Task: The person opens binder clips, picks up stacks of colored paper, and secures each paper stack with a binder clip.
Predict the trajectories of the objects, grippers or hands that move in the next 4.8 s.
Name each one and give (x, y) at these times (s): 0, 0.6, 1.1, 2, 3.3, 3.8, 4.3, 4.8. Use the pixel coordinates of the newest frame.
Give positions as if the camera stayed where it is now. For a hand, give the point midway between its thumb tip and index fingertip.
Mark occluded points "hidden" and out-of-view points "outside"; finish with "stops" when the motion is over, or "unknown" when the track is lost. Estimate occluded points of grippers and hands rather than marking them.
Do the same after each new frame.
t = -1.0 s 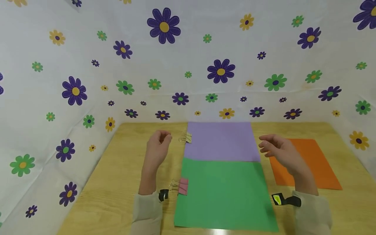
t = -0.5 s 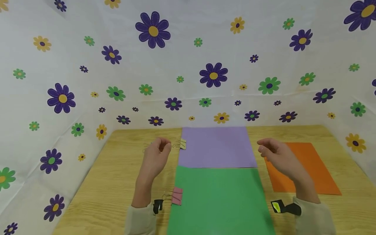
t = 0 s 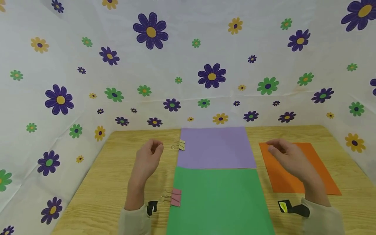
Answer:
left hand: (159, 143) (155, 144) (155, 145) (152, 147) (141, 142) (136, 139) (142, 147) (148, 143)
right hand: (256, 143) (270, 145) (279, 145) (272, 151) (273, 155) stops

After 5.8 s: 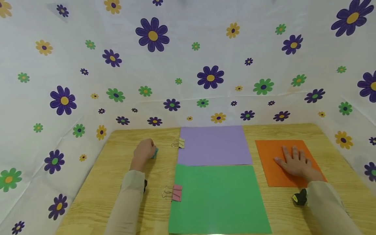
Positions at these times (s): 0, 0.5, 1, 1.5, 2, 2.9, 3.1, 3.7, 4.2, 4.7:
blue binder clip: (155, 153) (154, 157) (153, 159) (151, 160) (148, 164) (148, 155) (150, 149) (147, 142) (142, 138) (143, 138)
left hand: (150, 145) (151, 148) (148, 148) (144, 152) (141, 157) (140, 151) (141, 148) (139, 142) stops

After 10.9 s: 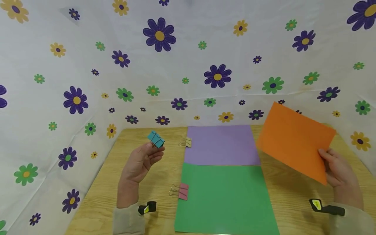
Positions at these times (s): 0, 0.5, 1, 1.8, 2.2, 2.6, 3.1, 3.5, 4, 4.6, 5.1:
orange paper stack: hidden hidden (274, 144) (262, 150) (259, 154) (257, 154) (252, 156) (249, 158) (246, 160) (245, 160) (242, 160)
blue binder clip: (156, 140) (159, 140) (164, 142) (170, 146) (174, 149) (176, 152) (180, 155) (181, 153) (186, 156) stops
left hand: (152, 143) (154, 143) (159, 144) (164, 148) (166, 150) (167, 153) (169, 156) (173, 152) (178, 155) (178, 156) (179, 153)

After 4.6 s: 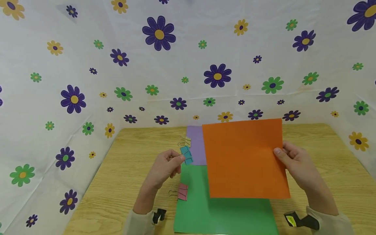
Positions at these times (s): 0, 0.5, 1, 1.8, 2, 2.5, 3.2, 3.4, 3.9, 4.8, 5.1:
orange paper stack: (245, 160) (242, 160) (239, 161) (238, 163) (235, 165) (232, 164) (231, 162) (230, 161) (235, 158) (238, 163) (242, 163)
blue binder clip: (186, 155) (187, 154) (190, 156) (198, 161) (200, 162) (197, 161) (197, 161) (197, 161) (202, 159) (205, 165) (208, 165)
left hand: (178, 156) (178, 153) (182, 156) (188, 162) (189, 162) (186, 163) (185, 163) (186, 161) (191, 158) (193, 165) (194, 165)
right hand: (261, 146) (258, 146) (255, 147) (253, 147) (251, 148) (247, 150) (246, 151) (245, 151) (251, 150) (253, 150) (256, 149)

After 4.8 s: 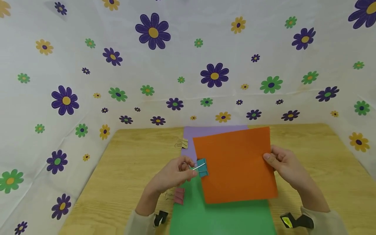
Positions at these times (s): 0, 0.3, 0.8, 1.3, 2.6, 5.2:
orange paper stack: (236, 166) (239, 166) (251, 164) (274, 165) (310, 166) (300, 164)
blue binder clip: (202, 168) (205, 168) (216, 165) (237, 162) (275, 162) (273, 158)
left hand: (189, 167) (190, 167) (200, 165) (220, 160) (252, 161) (256, 154)
right hand: (251, 152) (254, 151) (267, 153) (287, 153) (323, 153) (310, 153)

